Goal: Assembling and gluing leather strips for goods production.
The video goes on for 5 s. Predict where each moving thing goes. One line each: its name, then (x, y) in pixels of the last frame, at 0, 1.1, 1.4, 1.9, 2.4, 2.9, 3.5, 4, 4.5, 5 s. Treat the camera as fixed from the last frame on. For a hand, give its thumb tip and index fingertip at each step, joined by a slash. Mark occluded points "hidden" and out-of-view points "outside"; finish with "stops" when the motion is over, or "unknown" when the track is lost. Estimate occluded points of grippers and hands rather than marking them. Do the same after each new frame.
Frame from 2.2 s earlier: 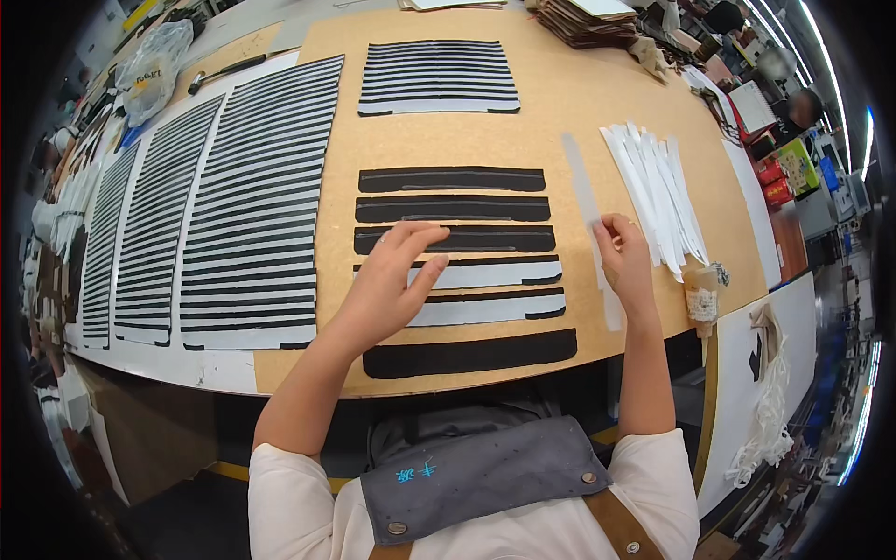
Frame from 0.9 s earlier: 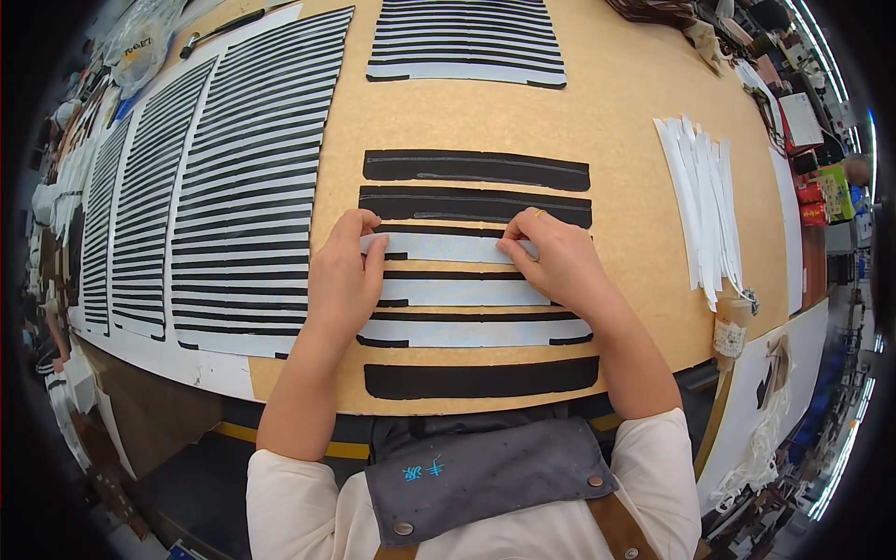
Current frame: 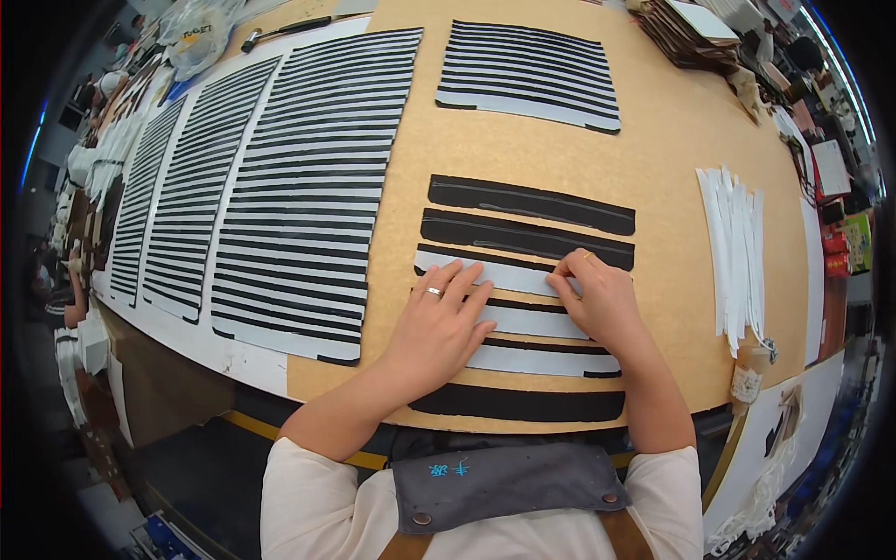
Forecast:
white backing strip: (515, 277) (528, 287) (528, 292) (530, 294) (529, 277) stops
white backing strip: hidden hidden hidden hidden hidden hidden hidden (690, 225) (681, 242) (687, 259)
thin bunch of white strips: hidden hidden hidden hidden hidden hidden (709, 229) (682, 218) (675, 239) (677, 266)
left hand: (485, 325)/(485, 286) (478, 313)/(485, 280) (481, 312)/(491, 279) (485, 311)/(499, 280) (481, 308)/(494, 277) (487, 304)/(496, 275) (479, 301)/(482, 249) (535, 314)/(550, 265) (650, 305)/(658, 279) (650, 298)/(663, 273)
right hand: (553, 277)/(565, 277) (622, 284)/(630, 276) (617, 288)/(621, 276) (616, 312)/(622, 290) (605, 322)/(611, 295) (559, 302)/(562, 274) (700, 249)/(706, 244) (684, 240)/(690, 241) (664, 264)/(674, 260) (694, 268)/(689, 279)

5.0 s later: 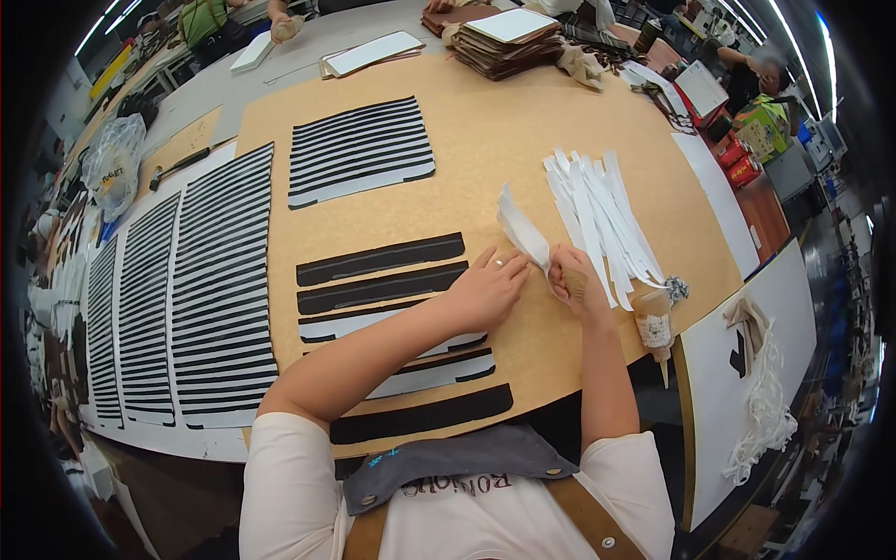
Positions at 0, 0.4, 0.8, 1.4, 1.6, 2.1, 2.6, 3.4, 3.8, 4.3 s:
white backing strip: (539, 249) (685, 206) (542, 249) (377, 291) (379, 293) (379, 297) (379, 297) (386, 295) stops
left hand: (516, 297)/(523, 271) (532, 285)/(539, 254) (505, 289)/(509, 239) (314, 298)/(318, 290) (313, 299)/(311, 291) (314, 302)/(309, 293) (313, 305)/(308, 291) (370, 335)/(358, 305) stops
right hand: (549, 255)/(548, 265) (686, 242)/(670, 240) (563, 252)/(553, 259) (408, 281)/(422, 284) (410, 282)/(426, 283) (409, 287)/(421, 283) (408, 285)/(419, 284) (411, 286)/(422, 284) (444, 278)/(455, 265) (485, 266)/(491, 259)

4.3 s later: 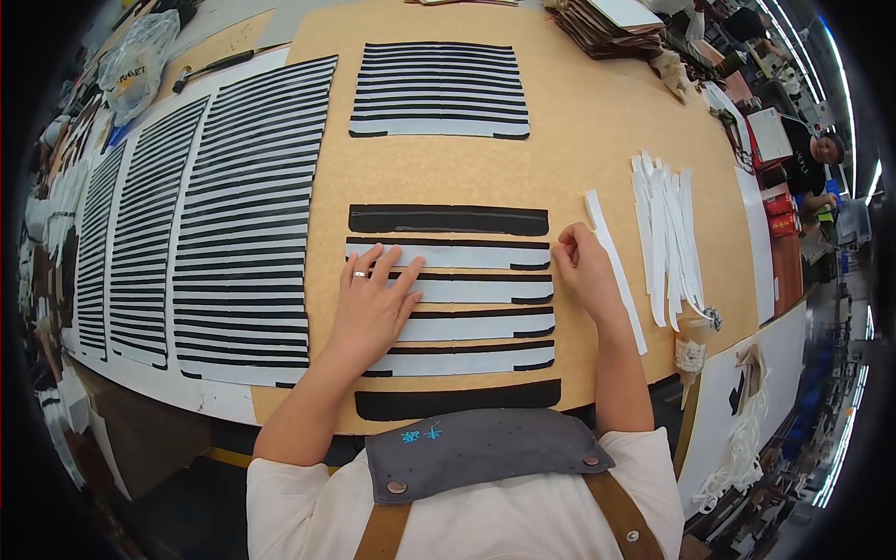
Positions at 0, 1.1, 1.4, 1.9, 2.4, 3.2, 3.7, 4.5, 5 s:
white backing strip: hidden (604, 252) (603, 254) (650, 250) (643, 261) (426, 217) (428, 222) (432, 221) (439, 222)
left hand: (415, 295)/(419, 263) (452, 290)/(455, 255) (552, 306)/(565, 275) (579, 289)/(592, 265) (613, 288)/(605, 257) (380, 210)/(384, 206) (368, 219)/(358, 223) (371, 226)/(360, 200) (431, 266)/(421, 231)
right hand: (557, 249)/(564, 243) (600, 265)/(611, 253) (601, 266)/(606, 260) (652, 273)/(646, 271) (639, 281)/(647, 280) (471, 217)/(480, 226) (472, 214)/(480, 218) stops

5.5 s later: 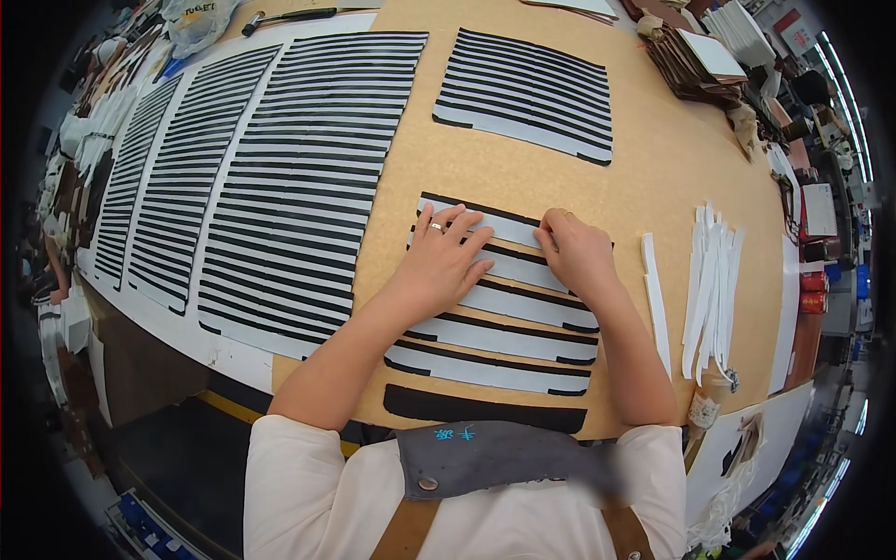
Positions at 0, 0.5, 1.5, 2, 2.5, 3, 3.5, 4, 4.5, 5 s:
black strip with white backing: (489, 370) (489, 370) (489, 370) (489, 370) (489, 370) (489, 370) (489, 370) (492, 364) (490, 337) (493, 342)
left hand: (486, 261)/(487, 232) (480, 257)/(488, 229) (473, 253)/(482, 225) (446, 207)/(449, 171) (477, 246)/(474, 199) (467, 290)/(468, 240) (473, 325)/(482, 275) (412, 365)/(414, 335) (391, 319)/(385, 304) (394, 320)/(389, 296)
right hand: (538, 231)/(550, 230) (600, 250)/(608, 246) (528, 269)/(531, 240) (576, 243)/(585, 200) (556, 263)/(560, 225) (529, 294)/(536, 249) (512, 338)/(513, 298) (563, 382)/(572, 373) (583, 348)/(587, 345) (586, 351)/(590, 349)

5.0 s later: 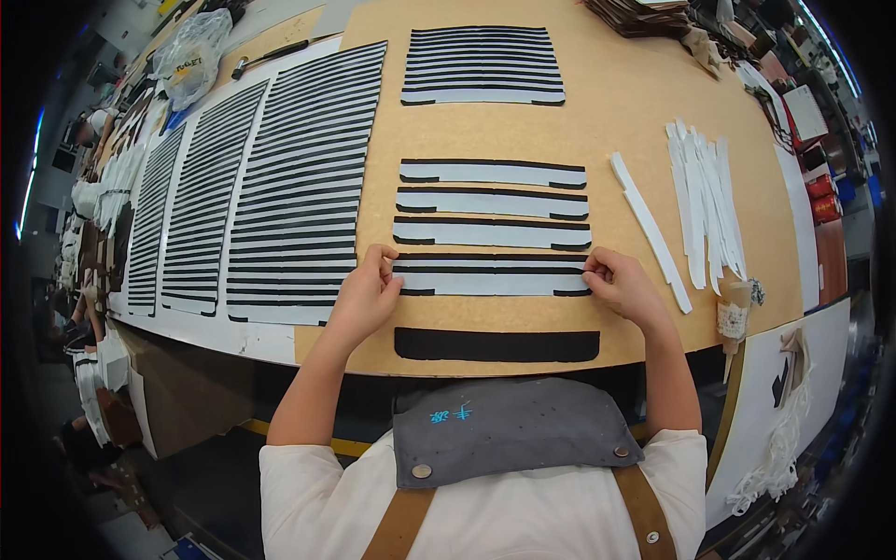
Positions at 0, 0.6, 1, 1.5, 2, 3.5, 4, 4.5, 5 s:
black strip with white backing: (491, 260) (492, 261) (490, 263) (476, 127) (482, 106) stops
black strip with white backing: (491, 281) (491, 281) (492, 283) (478, 143) (481, 121) (480, 113) stops
left hand: (398, 280)/(391, 260) (397, 282)/(393, 258) (399, 282)/(390, 272) (386, 150)/(383, 142) (399, 118)/(393, 106) (401, 230)/(399, 221) (404, 216)/(401, 203) stops
right hand: (587, 278)/(591, 276) (583, 274)/(594, 252) (585, 281)/(594, 266) (566, 133)/(576, 139) (561, 110)/(568, 116) (579, 231)/(588, 229) (581, 219)/(590, 217) (578, 222)/(590, 215) (574, 219)/(584, 208)

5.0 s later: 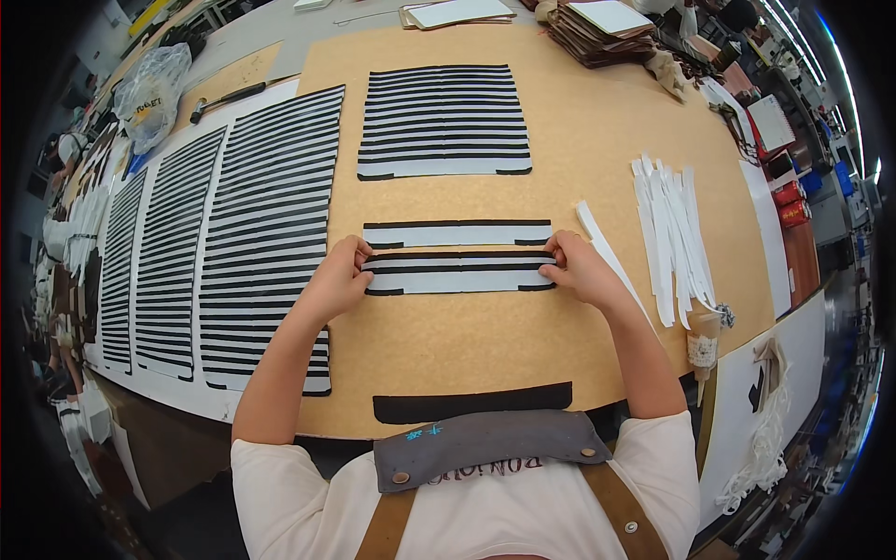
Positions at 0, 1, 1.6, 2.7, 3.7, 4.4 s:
black leather strip: (456, 231) (458, 228) (459, 225) (459, 224) (448, 214) (442, 206)
black leather strip: (458, 259) (456, 241) (459, 239) (459, 239) (445, 172) (446, 171)
black leather strip: (458, 279) (457, 259) (460, 258) (460, 256) (446, 188) (445, 185)
white backing strip: (458, 283) (457, 263) (459, 262) (460, 261) (446, 191) (445, 186)
white backing strip: (458, 262) (457, 243) (459, 241) (460, 242) (445, 175) (446, 172)
white backing strip: (456, 235) (458, 231) (459, 228) (459, 227) (449, 218) (442, 210)
left hand: (369, 276)/(368, 258) (369, 253)/(365, 236) (370, 252)/(371, 226) (369, 243)/(361, 241) (360, 186)/(352, 188) (348, 201)/(343, 191)
right hand: (543, 271)/(552, 258) (547, 244)/(554, 237) (543, 242)/(552, 228) (547, 236)/(555, 238) (531, 172)/(542, 177) (526, 208)/(535, 210)

